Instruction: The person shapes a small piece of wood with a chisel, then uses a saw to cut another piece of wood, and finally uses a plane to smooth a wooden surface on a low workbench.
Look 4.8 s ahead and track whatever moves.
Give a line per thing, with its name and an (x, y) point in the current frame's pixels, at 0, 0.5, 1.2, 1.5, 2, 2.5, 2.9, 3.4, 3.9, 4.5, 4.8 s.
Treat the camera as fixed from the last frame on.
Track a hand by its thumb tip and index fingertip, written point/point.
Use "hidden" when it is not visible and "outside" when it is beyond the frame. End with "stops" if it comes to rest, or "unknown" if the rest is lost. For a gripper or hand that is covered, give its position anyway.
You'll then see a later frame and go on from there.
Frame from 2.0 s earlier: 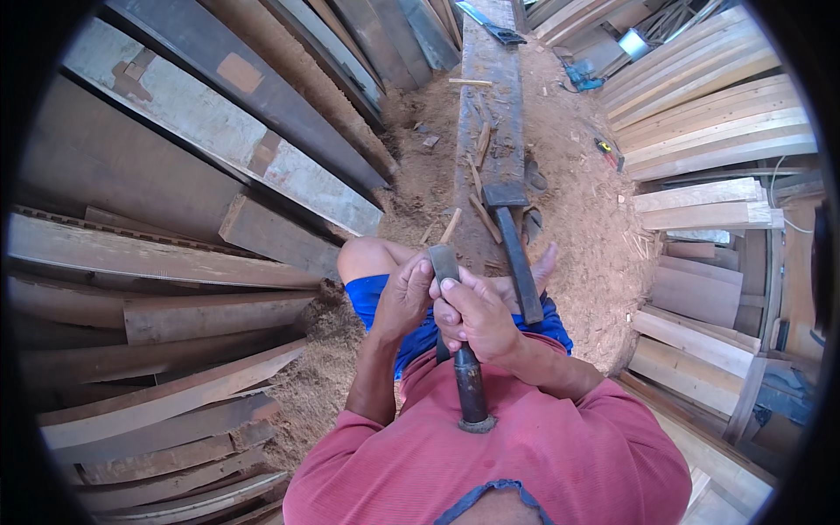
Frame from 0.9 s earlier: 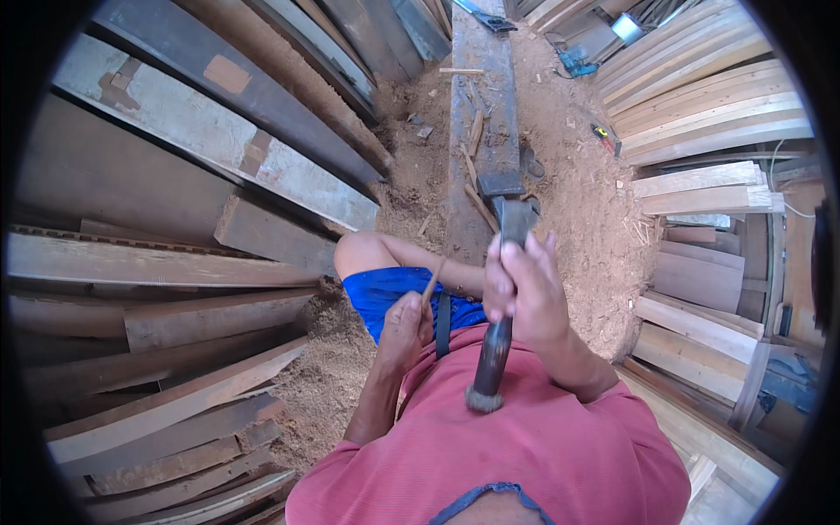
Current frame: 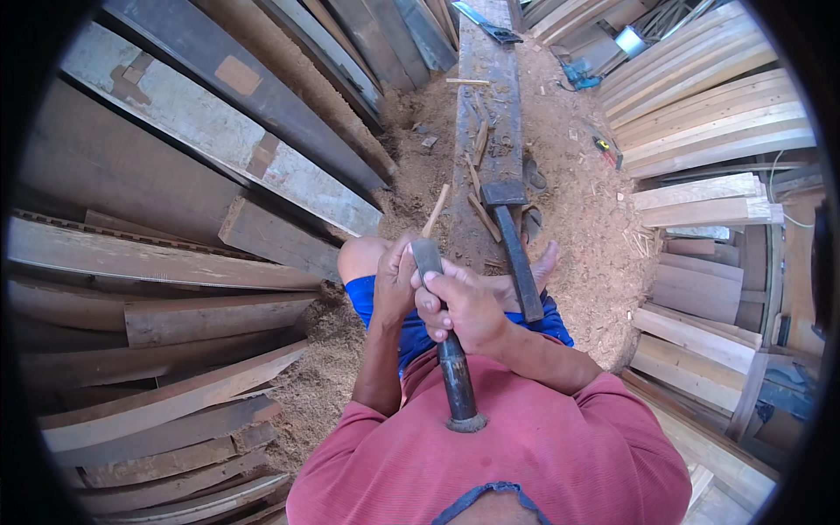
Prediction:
wide chisel with dark handle: (445, 333) (477, 314) (517, 309) (498, 280) (466, 321) (487, 331) (459, 325) (476, 332) (507, 281) (508, 261) (485, 303)
thin whittled wooden peg: (430, 220) (425, 258) (429, 302) (455, 273) (437, 248) (449, 284) (433, 251) (450, 263) (446, 268) (468, 245) (445, 218)
left hand: (407, 243)/(427, 246) (412, 276)/(429, 291) (415, 318)/(426, 334) (438, 291)/(449, 298) (430, 262)/(441, 270) (446, 305)/(449, 309) (433, 261)/(440, 261) (449, 285)/(451, 278) (448, 286)/(445, 280) (451, 263)/(466, 279) (433, 229)/(448, 244)
right hand: (428, 274)/(417, 280) (482, 250)/(469, 258) (525, 253)/(511, 258) (473, 242)/(473, 242) (463, 251)/(448, 257) (500, 270)/(484, 280) (450, 258)/(438, 265) (471, 273)/(454, 284) (482, 242)/(483, 246) (485, 223)/(479, 223) (489, 247)/(476, 242)

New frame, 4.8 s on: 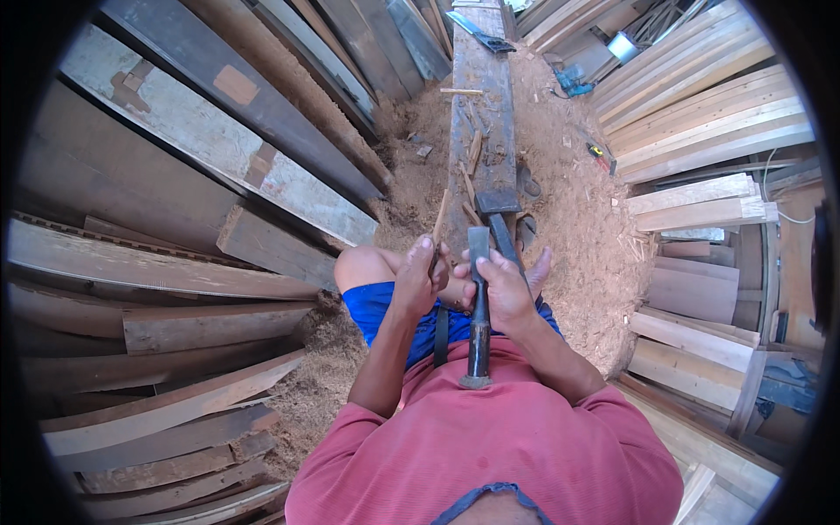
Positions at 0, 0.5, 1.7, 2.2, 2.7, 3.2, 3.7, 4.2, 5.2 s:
wide chisel with dark handle: (479, 308) (452, 342) (510, 290) (461, 314) (449, 344) (529, 323) (481, 308) (457, 338) (463, 317)
thin whittled wooden peg: (438, 226) (438, 237) (419, 275) (429, 230) (432, 234) (459, 310) (419, 236) (450, 236) (427, 225)
left hand: (426, 238)/(442, 252) (421, 267)/(433, 274) (404, 284)/(418, 305) (408, 241)/(430, 253) (409, 262)/(432, 271) (439, 313)/(447, 333) (403, 242)/(424, 257) (413, 263)/(427, 282) (410, 237)/(430, 250)
right hand: (482, 253)/(469, 249) (438, 287)/(429, 295) (515, 232)/(502, 236) (454, 253)/(444, 257) (432, 293)/(422, 303) (539, 268)/(524, 274) (487, 243)/(475, 246) (444, 286)/(435, 297) (455, 257)/(444, 261)

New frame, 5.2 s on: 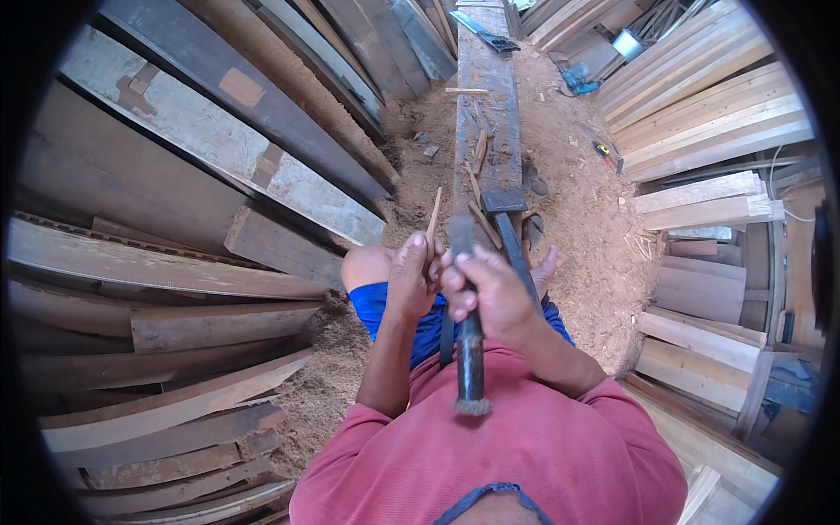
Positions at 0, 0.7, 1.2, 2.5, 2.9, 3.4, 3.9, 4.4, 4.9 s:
wide chisel with dark handle: (467, 316) (522, 272) (566, 283) hidden hidden hidden hidden hidden hidden
thin whittled wooden peg: (432, 224) (457, 270) (533, 233) hidden hidden hidden hidden hidden hidden
dark square-headed mallet: (511, 244) (511, 244) (511, 244) (511, 244) (529, 259) (597, 313) (595, 349) (597, 349) (605, 313)
left hand: (415, 237)/(436, 250) (441, 278)/(446, 269) (465, 229)/(455, 206) (475, 268)/(469, 258) (466, 279)/(465, 272) (466, 274)/(463, 269) (340, 201)/(341, 198) (475, 239)/(453, 215) (461, 264)/(439, 227)
right hand: (459, 256)/(448, 260) (506, 226)/(495, 238) (554, 251)/(550, 260) (519, 263)/(530, 262) (508, 272)/(525, 265) (577, 302)/(583, 300) (574, 331)/(578, 334) (574, 350)/(579, 358) (583, 325)/(586, 336)

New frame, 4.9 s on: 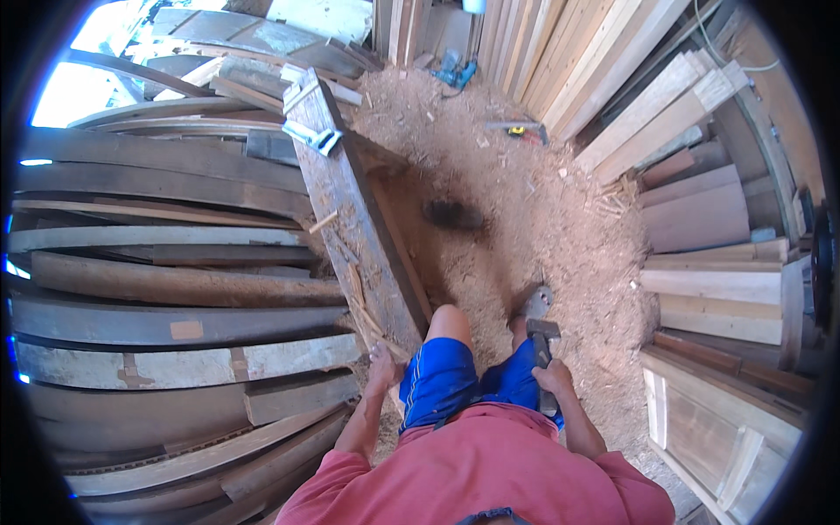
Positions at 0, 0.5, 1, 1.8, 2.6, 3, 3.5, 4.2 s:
dark square-headed mallet: (545, 362) (477, 251) (347, 203) (315, 173) stops
left hand: (405, 363)/(375, 340) (422, 363)/(389, 341) (428, 366)/(402, 353) (340, 173)/(337, 178) (335, 173)/(326, 186) (301, 119)/(287, 126) (318, 100)/(301, 115) (306, 94)/(291, 110)
right hand: (536, 371)/(550, 371) (479, 272)/(498, 264) (353, 220)/(370, 209) (317, 140)/(329, 137) (383, 66)/(395, 70) (419, 54)/(429, 59) (378, 35)/(386, 37) (398, 8)/(407, 8)

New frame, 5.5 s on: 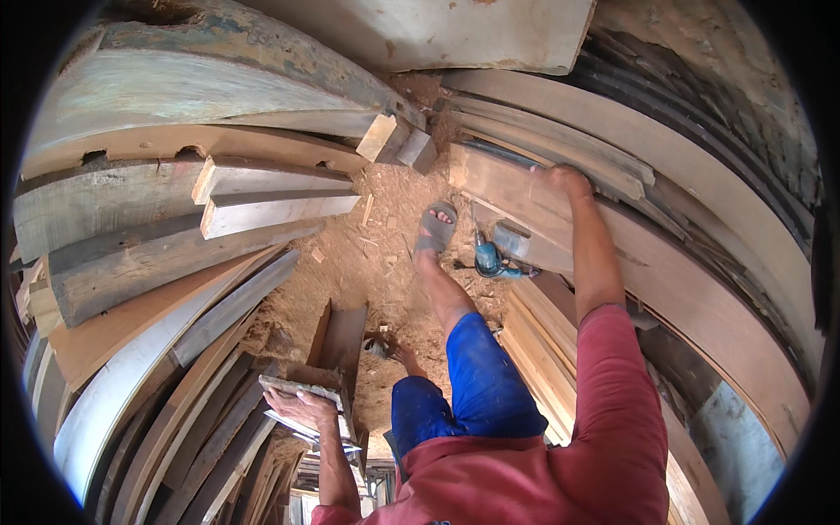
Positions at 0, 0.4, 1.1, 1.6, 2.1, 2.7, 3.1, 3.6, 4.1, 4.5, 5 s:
hand saw with dark handle: (295, 427) (295, 427) (295, 427) (295, 427) (295, 427) (295, 427) (310, 413) (304, 430) (278, 445) (273, 426) (296, 424)
short pale board with angled end: hidden hidden hidden (495, 165) (414, 331) (313, 465) (344, 471) (337, 452) (328, 416) (332, 419) (326, 423)
left hand: (300, 391)/(270, 387) (301, 391)/(270, 389) (302, 391)/(271, 387) (301, 380)/(270, 380) (307, 377)/(271, 375) (309, 485)/(305, 471) (341, 474)/(342, 468) (338, 457)/(335, 450) (321, 409)/(302, 408) (312, 400)/(290, 404) (303, 405)/(287, 407)
right hand: (532, 168)/(556, 170) (531, 171)/(557, 171) (546, 175)/(562, 173) (527, 188)/(535, 189) (533, 391)/(516, 376) (379, 460)/(375, 446) (354, 439)/(340, 437) (339, 456)/(332, 456) (321, 491)/(300, 481) (301, 478)/(286, 464) (312, 460)/(297, 449)

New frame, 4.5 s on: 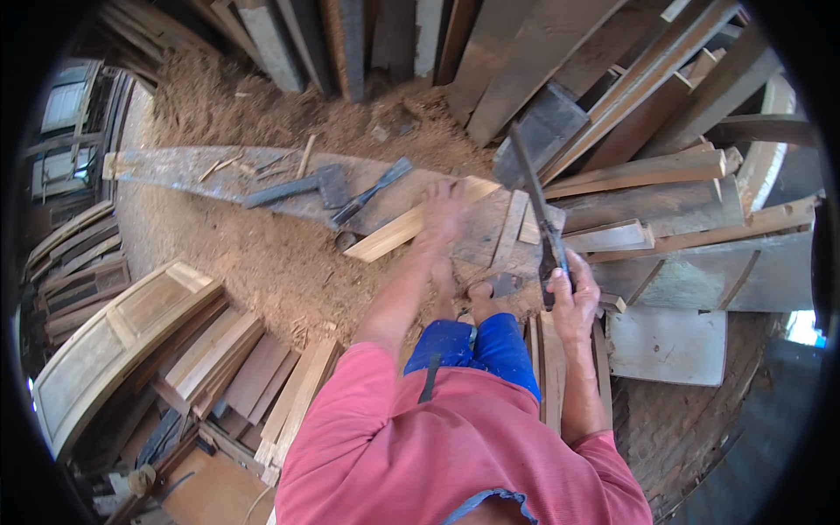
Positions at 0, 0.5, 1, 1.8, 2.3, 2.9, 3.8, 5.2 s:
hand saw with dark handle: (541, 214) (503, 219) (498, 216) (503, 223) (483, 185) (510, 231) (513, 233) (497, 196)
left hand: (468, 214)/(460, 180) (465, 201)/(461, 176) (459, 189)/(465, 179) (462, 188)/(459, 180) (459, 183)/(456, 178) (458, 184)/(453, 181) (460, 183)/(455, 180) (464, 177)/(457, 177)
right hand: (558, 271)/(564, 252) (522, 260)/(528, 241) (519, 251)/(522, 234) (524, 251)/(524, 233) (507, 218)/(502, 201) (530, 254)/(525, 233) (531, 260)/(527, 239) (522, 222)/(516, 206)

